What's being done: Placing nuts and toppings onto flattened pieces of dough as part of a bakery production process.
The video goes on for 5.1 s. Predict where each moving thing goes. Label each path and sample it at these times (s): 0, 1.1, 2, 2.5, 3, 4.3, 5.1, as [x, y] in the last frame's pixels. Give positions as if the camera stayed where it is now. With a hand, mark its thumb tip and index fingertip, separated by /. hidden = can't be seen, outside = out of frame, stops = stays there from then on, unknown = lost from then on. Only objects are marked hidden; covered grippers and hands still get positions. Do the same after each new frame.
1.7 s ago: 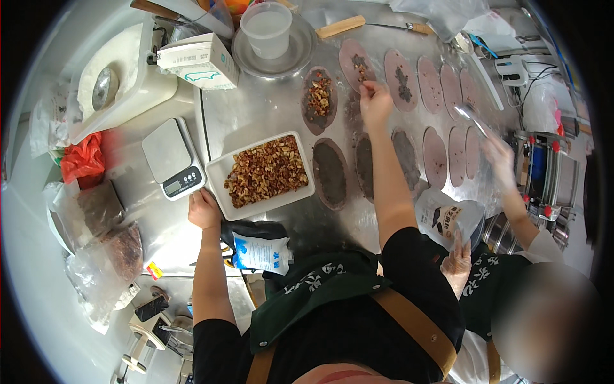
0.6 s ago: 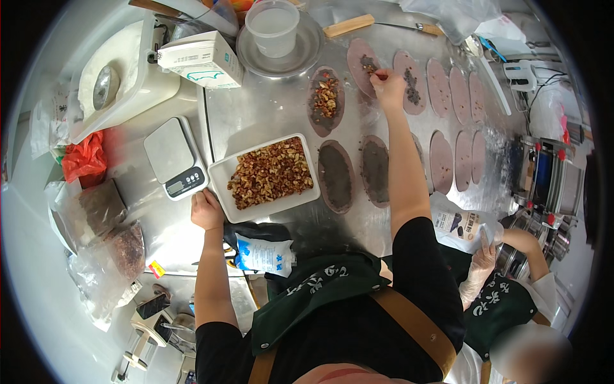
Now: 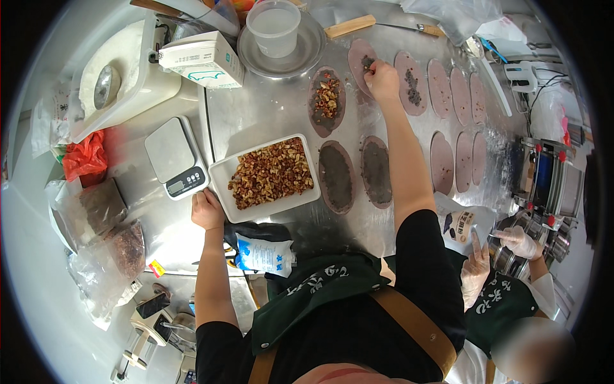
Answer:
white tray of chopped nuts: [266, 177] [266, 177] [266, 177] [266, 177] [266, 177] [257, 192] [255, 174]
right hand: [370, 72]/[372, 68] [373, 76]/[371, 57] [334, 144]/[339, 134] [289, 163]/[280, 153] [269, 177]/[265, 165] [259, 189]/[255, 184] [273, 172]/[264, 176]

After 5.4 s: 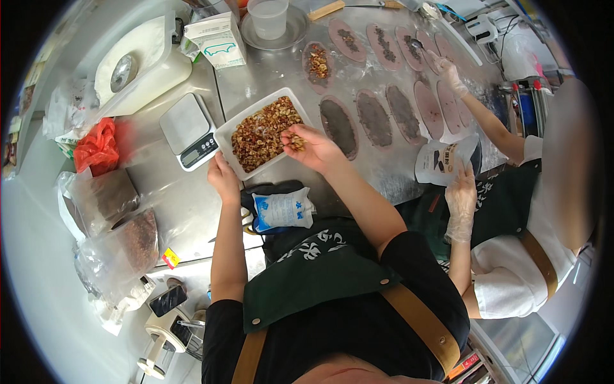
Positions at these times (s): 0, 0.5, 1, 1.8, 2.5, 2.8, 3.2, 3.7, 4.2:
handful of chopped nuts: [296, 142] [344, 131] [339, 119] [340, 128] [334, 121] stops
left hand: [220, 155]/[225, 154] [218, 184]/[218, 185] stops
right hand: [298, 126]/[292, 129] [345, 118]/[342, 121] [336, 114]/[335, 109] [343, 136]/[344, 126] [339, 122]/[336, 110] [339, 118]/[337, 106] [338, 119]/[334, 107] [354, 119]/[352, 114] [344, 104]/[341, 101]

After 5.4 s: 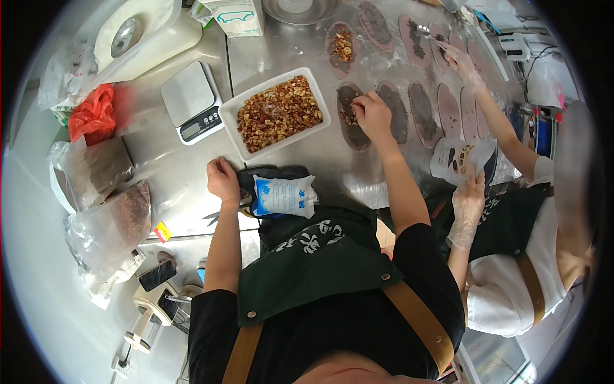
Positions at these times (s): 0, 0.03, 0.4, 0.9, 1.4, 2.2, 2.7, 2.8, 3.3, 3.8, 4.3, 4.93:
right hand: [356, 106]/[356, 103] [356, 105]/[356, 103] [364, 96]/[361, 94] [351, 112]/[350, 107] [352, 112]/[353, 107] [364, 106]/[362, 101] [367, 127]/[369, 124] [365, 129]/[367, 128] [327, 115]/[325, 113] [279, 101]/[279, 95] [269, 109]/[269, 107] [355, 125]/[355, 119]

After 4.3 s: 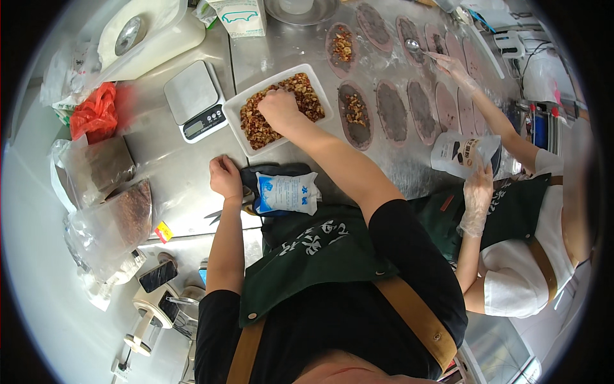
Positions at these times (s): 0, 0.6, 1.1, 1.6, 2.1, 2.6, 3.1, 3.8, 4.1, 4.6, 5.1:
pinch of chopped nuts: hidden [355, 119] [365, 127] [365, 112] [364, 106] hidden hidden hidden hidden hidden hidden
pinch of chopped nuts: hidden hidden hidden hidden hidden hidden hidden [275, 101] [343, 113] [358, 100] [358, 94]
right hand: [272, 108]/[271, 106] [356, 123]/[356, 117] [366, 131]/[366, 123] [368, 115]/[367, 108] [368, 111]/[365, 102] [312, 107]/[308, 104] [266, 106]/[258, 104] [269, 110]/[269, 98] [341, 116]/[343, 108] [358, 104]/[359, 96] [359, 96]/[357, 87]

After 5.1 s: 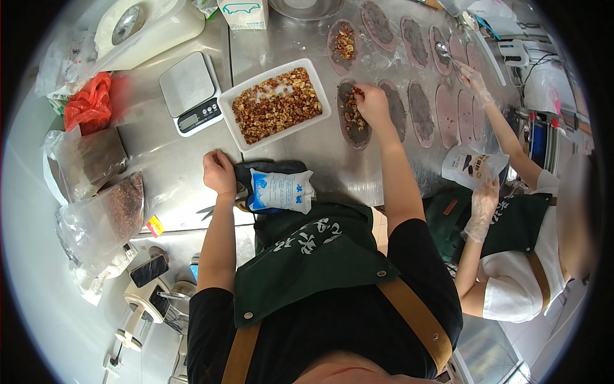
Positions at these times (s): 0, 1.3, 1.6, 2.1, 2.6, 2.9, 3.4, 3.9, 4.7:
right hand: [358, 94]/[356, 85] [365, 117]/[365, 113] [365, 117]/[366, 116] [364, 124]/[364, 120] [362, 131]/[363, 125] [359, 129]/[362, 127] [352, 132]/[354, 131] [362, 123]/[364, 120] [361, 111]/[362, 111]

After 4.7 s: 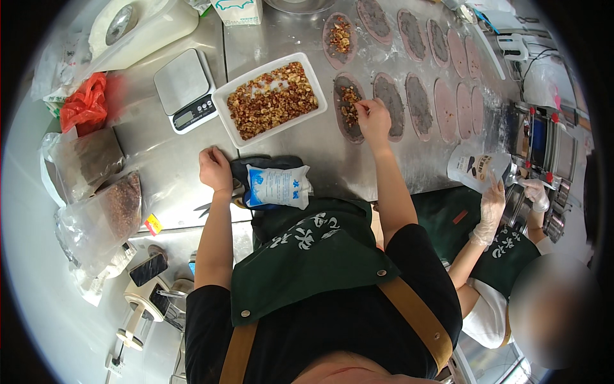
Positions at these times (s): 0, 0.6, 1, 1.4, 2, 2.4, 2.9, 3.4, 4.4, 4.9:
handful of chopped nuts: hidden hidden hidden hidden hidden hidden hidden [258, 102] [358, 109] [399, 110]
right hand: [358, 105]/[360, 105] [307, 120]/[304, 114] [260, 106]/[260, 103] [267, 93]/[264, 91] [259, 100]/[256, 98] [258, 110]/[250, 101] [247, 110]/[244, 102] [248, 89]/[246, 91] [360, 90]/[355, 95] [407, 100]/[402, 97]

